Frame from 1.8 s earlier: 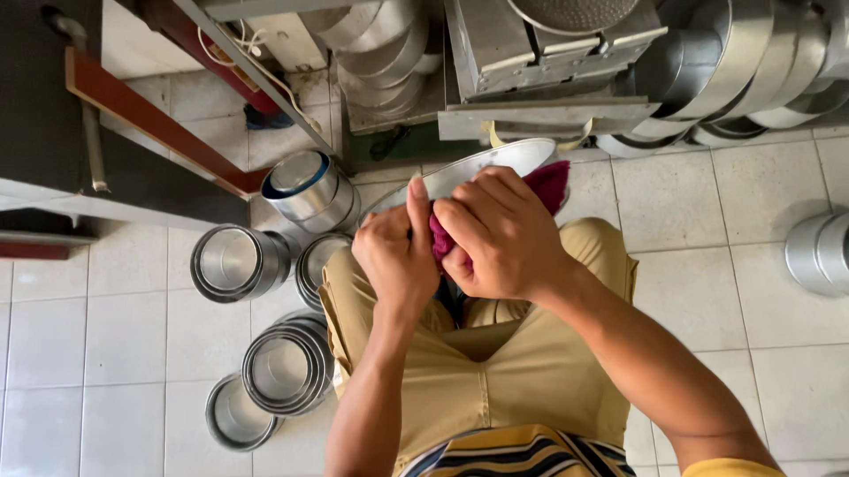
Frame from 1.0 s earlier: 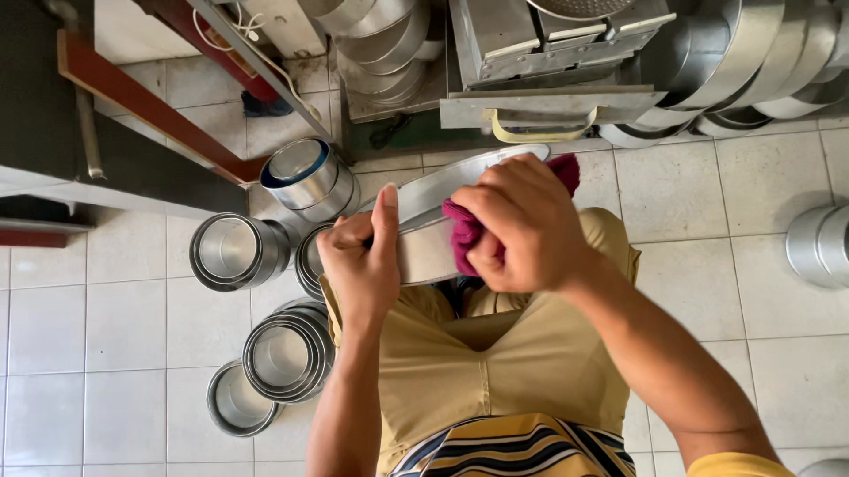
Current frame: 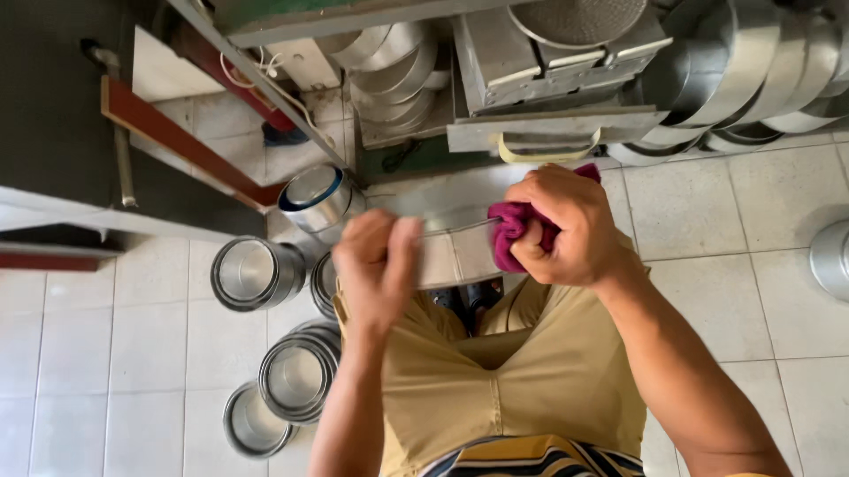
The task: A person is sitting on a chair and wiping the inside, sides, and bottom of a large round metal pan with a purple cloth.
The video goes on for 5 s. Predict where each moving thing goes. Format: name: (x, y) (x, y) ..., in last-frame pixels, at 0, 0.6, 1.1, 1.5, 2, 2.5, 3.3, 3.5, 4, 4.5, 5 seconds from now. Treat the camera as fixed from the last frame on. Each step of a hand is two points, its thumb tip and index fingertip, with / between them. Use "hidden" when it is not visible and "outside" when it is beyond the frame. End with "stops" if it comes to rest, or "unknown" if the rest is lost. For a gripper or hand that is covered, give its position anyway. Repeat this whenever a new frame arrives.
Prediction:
large round metal pan: (464, 228) (473, 228) (473, 249) (455, 224) (472, 243) (474, 189) (474, 244) (467, 231) (471, 245) (488, 176) (471, 187)
purple cloth: (517, 232) (527, 230) (548, 243) (514, 250) (565, 231) (524, 224) (548, 243) (518, 257) (549, 181) (529, 207) (526, 219)
left hand: (422, 227)/(405, 275) (402, 220)/(401, 293) (359, 234)/(371, 300) (423, 225)/(413, 301) (370, 235)/(371, 292) (447, 202)/(440, 274) (374, 247)/(376, 306) (426, 262)/(416, 319) (394, 238)/(391, 301) (458, 179)/(449, 244) (462, 189)/(448, 258)
right hand: (525, 228)/(504, 217) (541, 226)/(515, 213) (561, 234)/(523, 220) (482, 277)/(449, 255) (573, 227)/(543, 207) (490, 253)/(462, 232) (558, 239)/(532, 227) (530, 251)/(516, 247) (563, 184)/(531, 175) (490, 234)/(473, 210) (490, 245)/(472, 221)

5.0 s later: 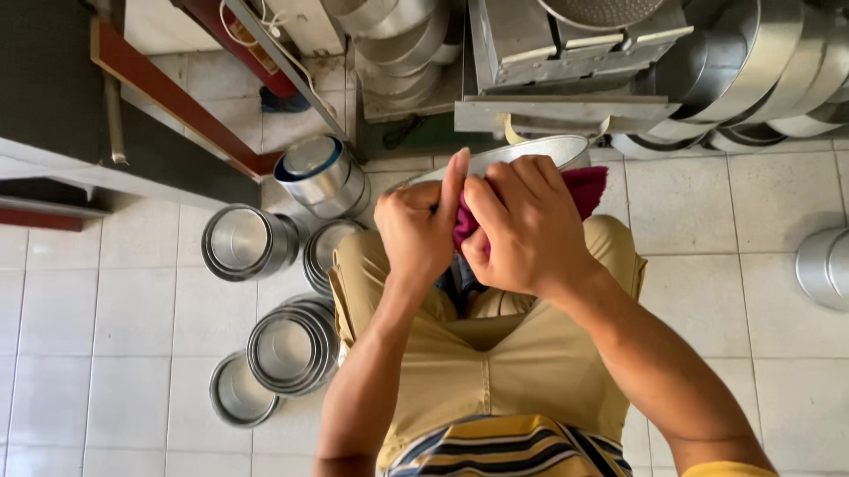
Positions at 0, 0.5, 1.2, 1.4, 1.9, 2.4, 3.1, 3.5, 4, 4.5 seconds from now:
large round metal pan: (478, 167) (462, 223) (470, 205) (464, 176) (469, 214) (473, 220) (474, 198) (467, 195) (476, 199) (481, 220)
purple cloth: (531, 203) (503, 219) (539, 194) (528, 206) (552, 198) (573, 199) (534, 213) (487, 235) (534, 215) (569, 185)
left hand: (468, 168)/(448, 238) (423, 186)/(403, 261) (407, 190)/(408, 228) (445, 179)/(428, 249) (399, 190)/(385, 260) (396, 189)/(379, 256) (412, 185)/(417, 250) (434, 173)/(416, 244) (468, 190)/(432, 258) (402, 192)/(386, 265)
right hand: (492, 228)/(476, 202) (525, 221)/(503, 197) (554, 197)/(536, 185) (500, 219)/(482, 200) (564, 202)/(542, 185) (578, 193)/(559, 176) (549, 215)/(521, 195) (506, 244)/(485, 219) (545, 209)/(529, 207) (587, 185)/(557, 166)

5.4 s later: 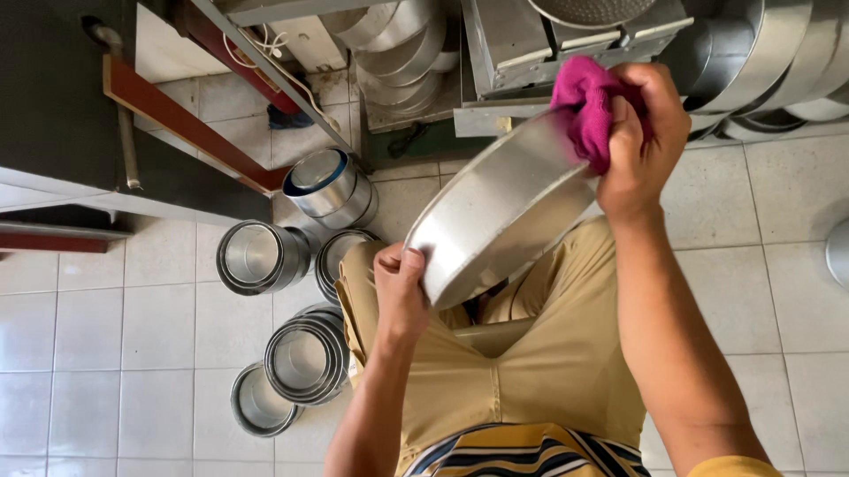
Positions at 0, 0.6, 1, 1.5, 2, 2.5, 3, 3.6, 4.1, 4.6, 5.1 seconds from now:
large round metal pan: (507, 207) (486, 200) (485, 196) (507, 196) (510, 205) (504, 212) (500, 217) (496, 260) (498, 243) (518, 242) (506, 250)
purple cloth: (589, 109) (533, 131) (522, 162) (502, 141) (461, 201) (532, 132) (474, 189) (525, 158) (514, 186) (472, 262) (511, 232)
left hand: (416, 261)/(410, 290) (396, 226)/(437, 245) (376, 220)/(427, 222) (410, 231)/(446, 229) (399, 235)/(442, 226) (404, 237)/(438, 238) (393, 256)/(419, 228) (421, 287)/(438, 279) (407, 260)/(438, 297) (414, 258)/(436, 303) (418, 270)/(432, 317)
right hand: (619, 111)/(606, 97) (535, 183)/(522, 135) (527, 209)/(511, 165) (506, 195)/(484, 150) (461, 250)/(431, 230) (539, 169)/(521, 134) (469, 238)/(446, 211) (516, 167)/(534, 151) (512, 217)/(517, 212) (452, 303)/(454, 306) (502, 272)/(479, 263)

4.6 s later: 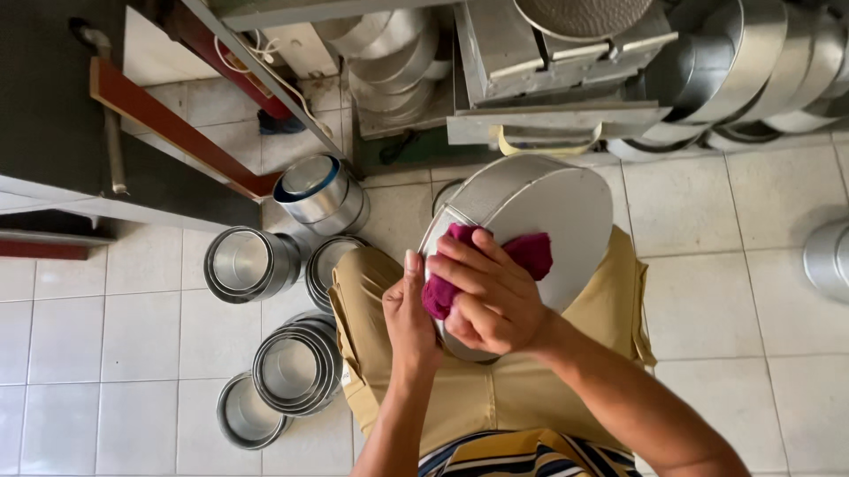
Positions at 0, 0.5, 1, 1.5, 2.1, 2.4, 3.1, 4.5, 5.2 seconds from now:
large round metal pan: (515, 245) (503, 254) (485, 261) (493, 262) (508, 253) (481, 260) (477, 227) (508, 245) (503, 217)
purple cloth: (471, 265) (510, 235) (505, 215) (501, 252) (502, 250) (533, 189) (563, 178) (513, 198) (528, 171)
left hand: (412, 261)/(433, 306) (415, 273)/(429, 320) (423, 280)/(433, 328) (438, 288)/(437, 335) (430, 284)/(424, 333) (398, 297)/(395, 348) (437, 239)/(411, 260) (403, 253)/(438, 256) (392, 251)/(421, 231)
right hand: (451, 307)/(453, 309) (501, 275)/(478, 266) (523, 210)/(493, 192) (477, 273)/(449, 258) (464, 294)/(447, 271) (556, 186)/(527, 166) (537, 197)/(544, 165) (497, 197)/(488, 164) (514, 182)/(518, 136)

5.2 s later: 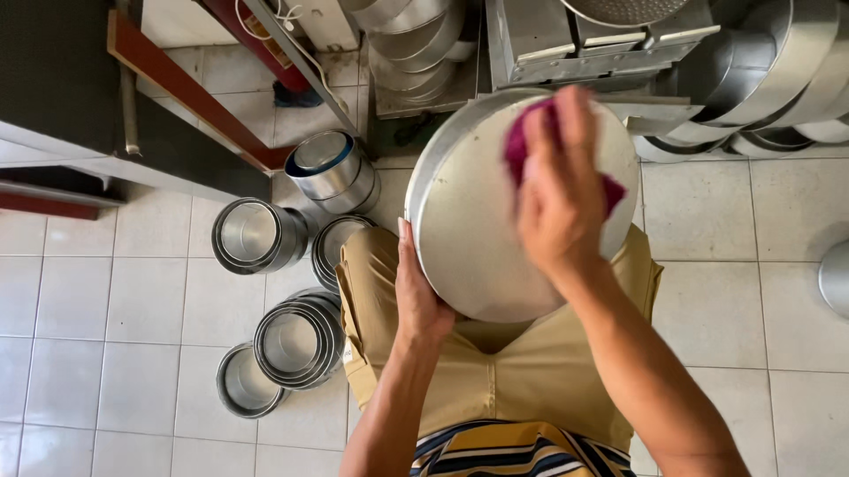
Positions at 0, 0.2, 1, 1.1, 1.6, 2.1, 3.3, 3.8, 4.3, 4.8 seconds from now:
large round metal pan: (517, 207) (514, 206) (509, 211) (506, 207) (502, 195) (522, 213) (504, 204) (494, 206) (436, 154) (514, 115)
purple cloth: (550, 159) (532, 171) (548, 121) (506, 180) (486, 216) (503, 188) (540, 140) (540, 138) (550, 107) (476, 270)
left hand: (402, 234)/(432, 216) (399, 234)/(436, 216) (407, 238)/(445, 234) (402, 235)/(435, 225) (386, 232)/(413, 207) (406, 248)/(431, 216) (395, 242)/(427, 218) (380, 240)/(420, 223) (342, 235)/(376, 199) (489, 242)/(461, 246)
right hand: (534, 170)/(543, 121) (503, 199)/(494, 158) (567, 134)/(563, 91) (467, 201)/(483, 161) (452, 244)/(425, 211) (455, 195)/(432, 159) (487, 125)/(505, 87) (490, 142)/(486, 106) (548, 106)/(540, 99) (499, 237)/(478, 235)

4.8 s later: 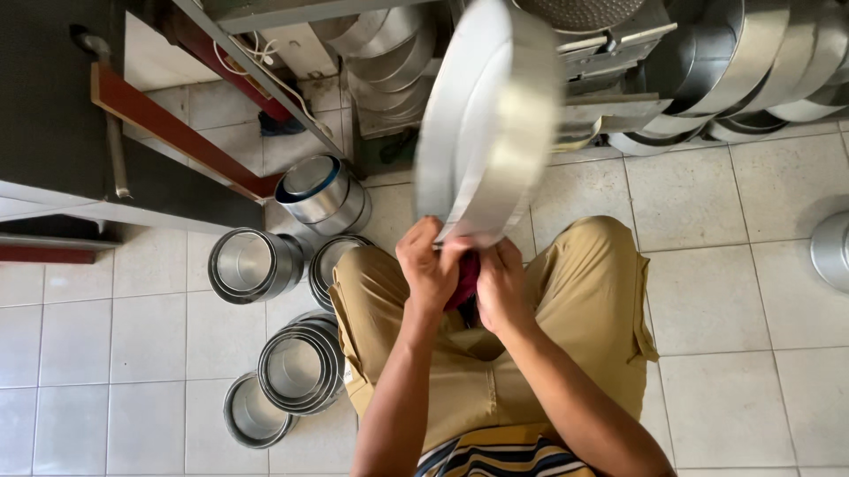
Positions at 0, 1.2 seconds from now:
large round metal pan: (486, 126) (502, 234)
purple cloth: (464, 278) (568, 111)
left hand: (472, 250)/(447, 256) (514, 382)/(447, 366)
right hand: (483, 244)/(463, 244) (570, 100)/(518, 118)

